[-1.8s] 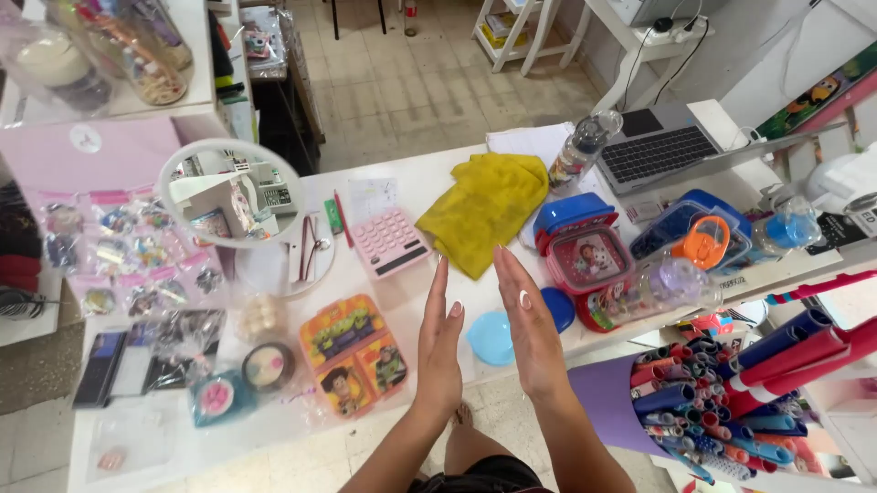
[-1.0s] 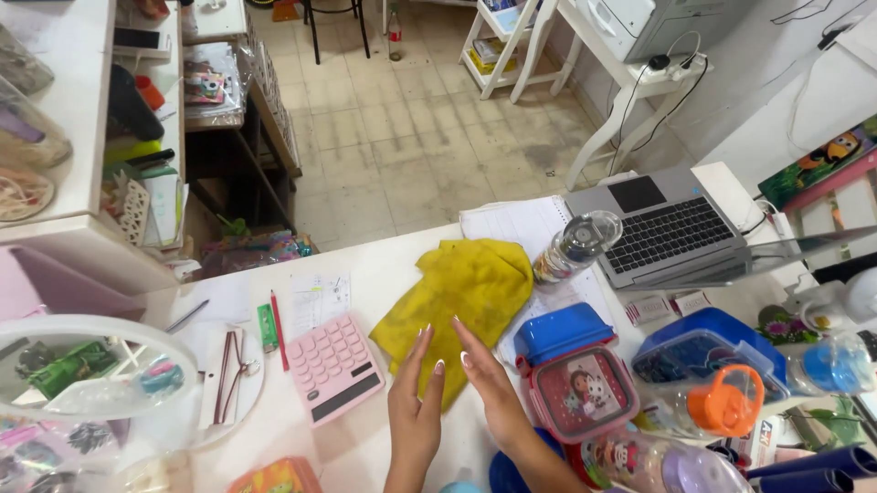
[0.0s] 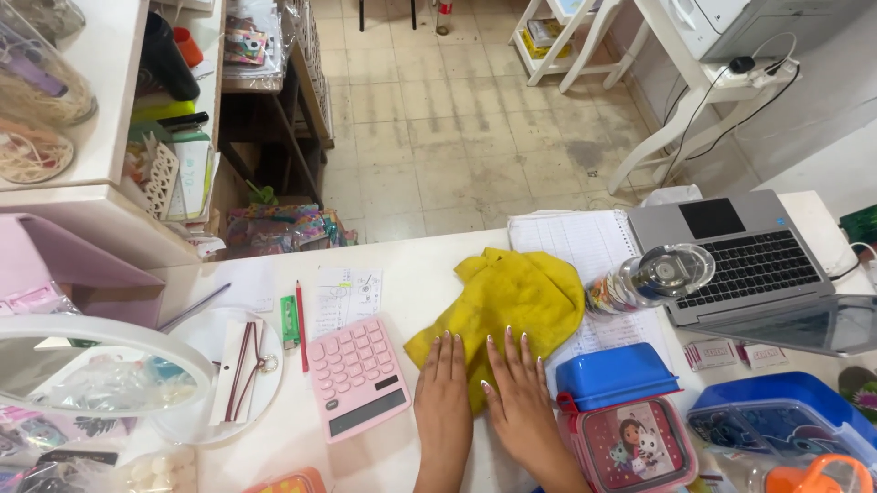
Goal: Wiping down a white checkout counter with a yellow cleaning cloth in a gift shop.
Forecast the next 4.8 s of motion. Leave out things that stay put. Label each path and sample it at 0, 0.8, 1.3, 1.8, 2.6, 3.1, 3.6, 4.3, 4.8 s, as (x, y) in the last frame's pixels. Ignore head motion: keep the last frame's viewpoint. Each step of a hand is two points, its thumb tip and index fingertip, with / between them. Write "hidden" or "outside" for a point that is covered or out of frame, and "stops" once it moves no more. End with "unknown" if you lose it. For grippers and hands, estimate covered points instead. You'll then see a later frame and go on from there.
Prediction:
yellow cleaning cloth: (504, 310) (479, 402) outside outside hidden hidden hidden hidden hidden
left hand: (456, 379)/(455, 337) (442, 446)/(456, 417) outside unknown
right hand: (486, 383)/(489, 338) (503, 412)/(489, 375) outside outside unknown

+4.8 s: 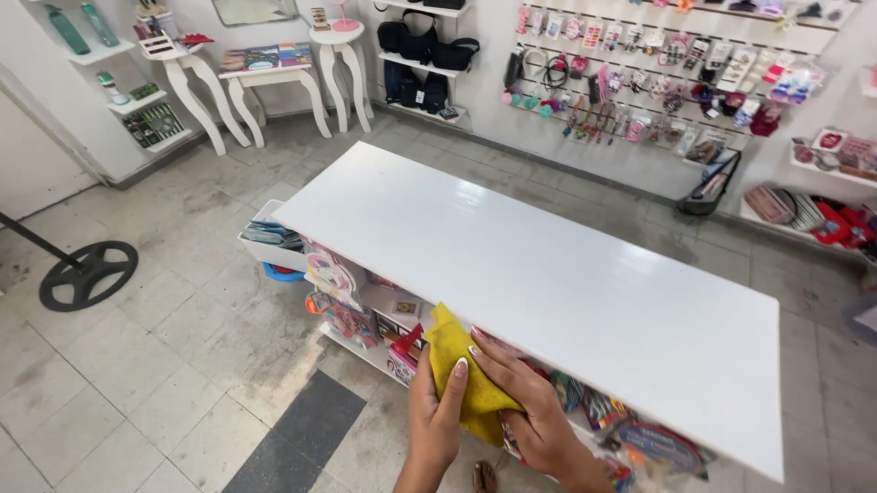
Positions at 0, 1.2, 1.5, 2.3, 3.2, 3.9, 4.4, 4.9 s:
yellow cleaning cloth: (466, 377) (450, 271) (410, 248) (326, 198) (438, 232) (446, 227) (392, 191) (370, 166)
left hand: (461, 364)/(460, 343) (420, 261)/(414, 253) (377, 246)/(373, 234) (309, 214)/(301, 200) (421, 254)/(413, 234) (429, 236)/(426, 219) (374, 194)/(375, 187) (354, 169)/(355, 161)
right hand: (506, 402)/(472, 351) (429, 282)/(422, 257) (383, 272)/(377, 244) (311, 210)/(307, 193) (418, 241)/(417, 218) (427, 233)/(426, 211) (374, 198)/(373, 179) (353, 170)/(353, 155)

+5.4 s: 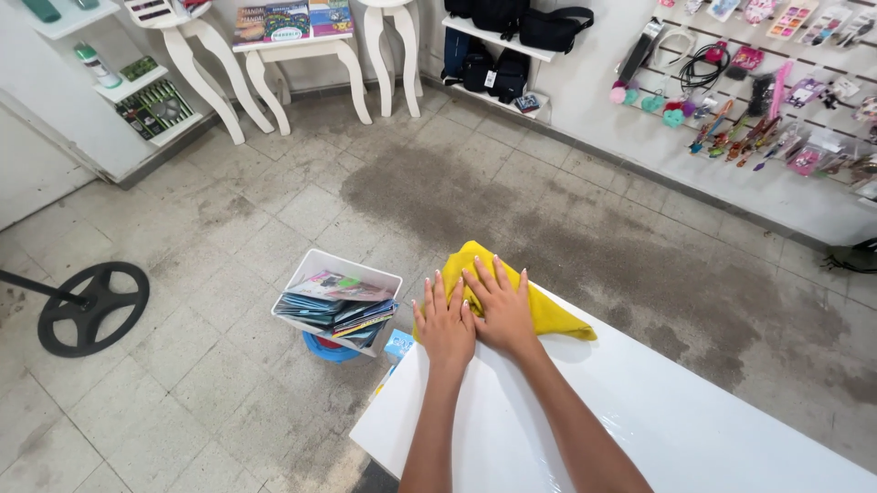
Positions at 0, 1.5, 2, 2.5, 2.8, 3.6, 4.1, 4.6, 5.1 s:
yellow cleaning cloth: (493, 299) outside outside (651, 422) (541, 385) (425, 379) (473, 432) (596, 491) outside
left hand: (464, 304)/(461, 282) outside/(794, 460) outside (622, 432)/(610, 395) (514, 400)/(504, 366) (405, 395)/(387, 363) (456, 454)/(435, 419) outside/(553, 461) outside
right hand: (465, 309)/(462, 275) outside/(817, 462) outside/(832, 492) (629, 443)/(620, 391) (520, 409)/(507, 364) (400, 401)/(387, 358) (458, 468)/(441, 417) outside/(572, 468) outside

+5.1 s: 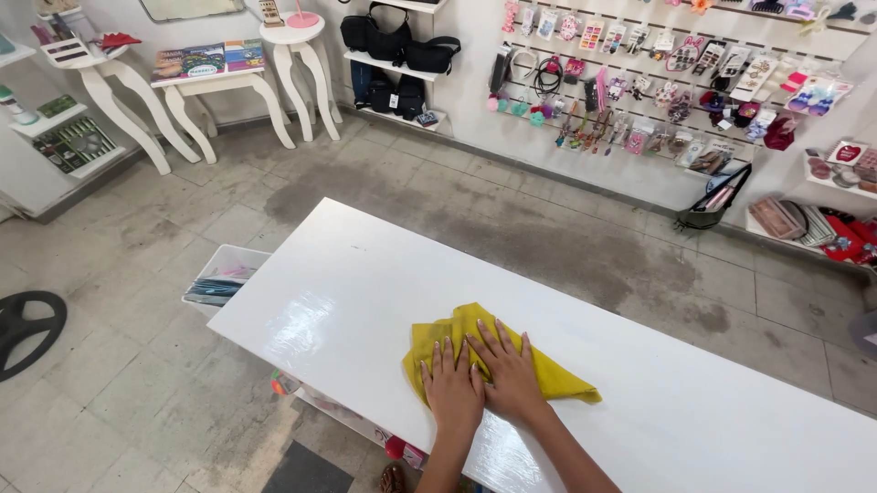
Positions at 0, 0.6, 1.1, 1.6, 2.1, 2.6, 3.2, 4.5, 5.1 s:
yellow cleaning cloth: (488, 362) (412, 298) (359, 249) (334, 235) (292, 281) (315, 267) (320, 268) (324, 251) (349, 288)
left hand: (476, 366)/(464, 343) (401, 308)/(395, 287) (350, 261)/(343, 243) (319, 254)/(313, 241) (258, 298)/(251, 284) (308, 282)/(267, 261) (298, 279)/(280, 265) (310, 266)/(292, 251) (347, 310)/(321, 290)
right hand: (469, 368)/(466, 334) (395, 314)/(395, 279) (341, 262)/(341, 232) (318, 255)/(318, 234) (249, 292)/(246, 284) (314, 290)/(278, 269) (298, 289)/(292, 251) (288, 269)/(286, 242) (326, 312)/(313, 281)

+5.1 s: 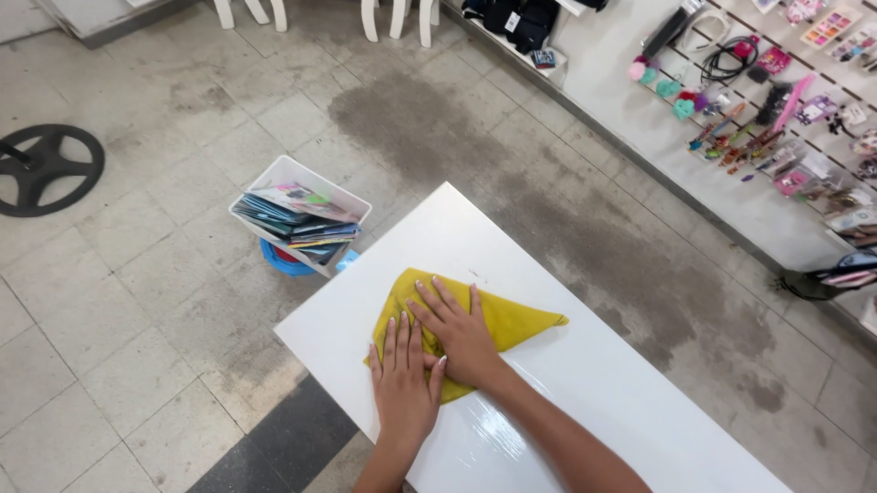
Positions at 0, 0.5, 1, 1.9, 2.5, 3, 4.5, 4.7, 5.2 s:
yellow cleaning cloth: (449, 329) (516, 335) (437, 291) (472, 236) (427, 253) (524, 335) (435, 342) (410, 345) (473, 402)
left hand: (442, 359)/(415, 320) (504, 358)/(485, 315) (422, 315)/(401, 281) (457, 254)/(435, 221) (404, 271)/(388, 242) (504, 354)/(487, 314) (412, 366)/(392, 327) (390, 372)/(365, 335) (459, 432)/(428, 393)
right hand: (413, 349)/(407, 302) (477, 341)/(481, 296) (395, 300)/(398, 259) (430, 239)/(442, 203) (383, 258)/(396, 220) (480, 334)/(498, 292) (387, 348)/(400, 302) (360, 355)/(370, 306) (428, 417)/(432, 362)

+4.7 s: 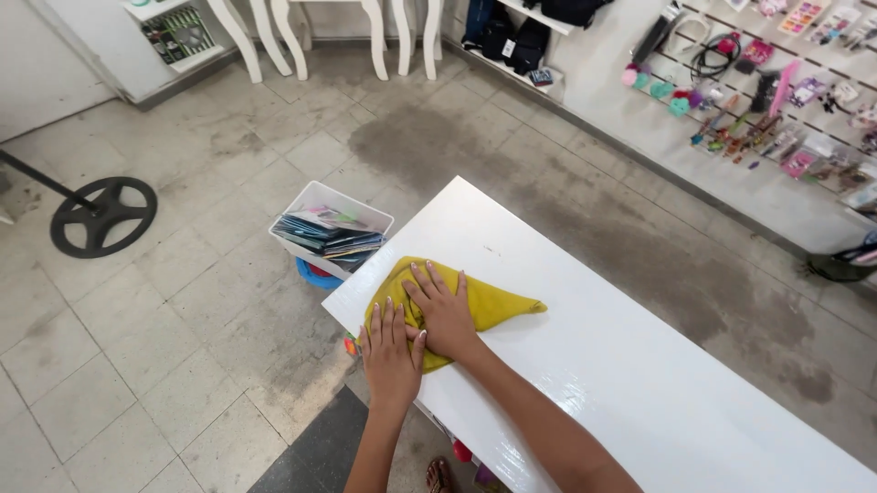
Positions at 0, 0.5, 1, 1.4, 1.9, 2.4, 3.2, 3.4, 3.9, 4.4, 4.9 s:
yellow cleaning cloth: (438, 311) (498, 358) (668, 432) outside (718, 475) (579, 377) (486, 259) (489, 243) (511, 254) (590, 331) (726, 434)
left hand: (422, 333)/(399, 305) (487, 383)/(457, 351) (657, 459)/(625, 412) outside/(745, 489) outside/(679, 441) (561, 400)/(542, 360) (469, 271)/(453, 249) (473, 248)/(457, 229) (495, 261)/(480, 236) (572, 335)/(560, 304) (706, 434)/(691, 392)
right hand: (396, 321)/(402, 281) (459, 372)/(459, 326) (623, 432)/(631, 386) outside/(752, 463) (663, 455)/(685, 414) (533, 376)/(544, 334) (450, 265)/(459, 231) (454, 242)/(465, 213) (476, 253)/(492, 216) (553, 319)/(576, 285) (685, 410)/(719, 379)

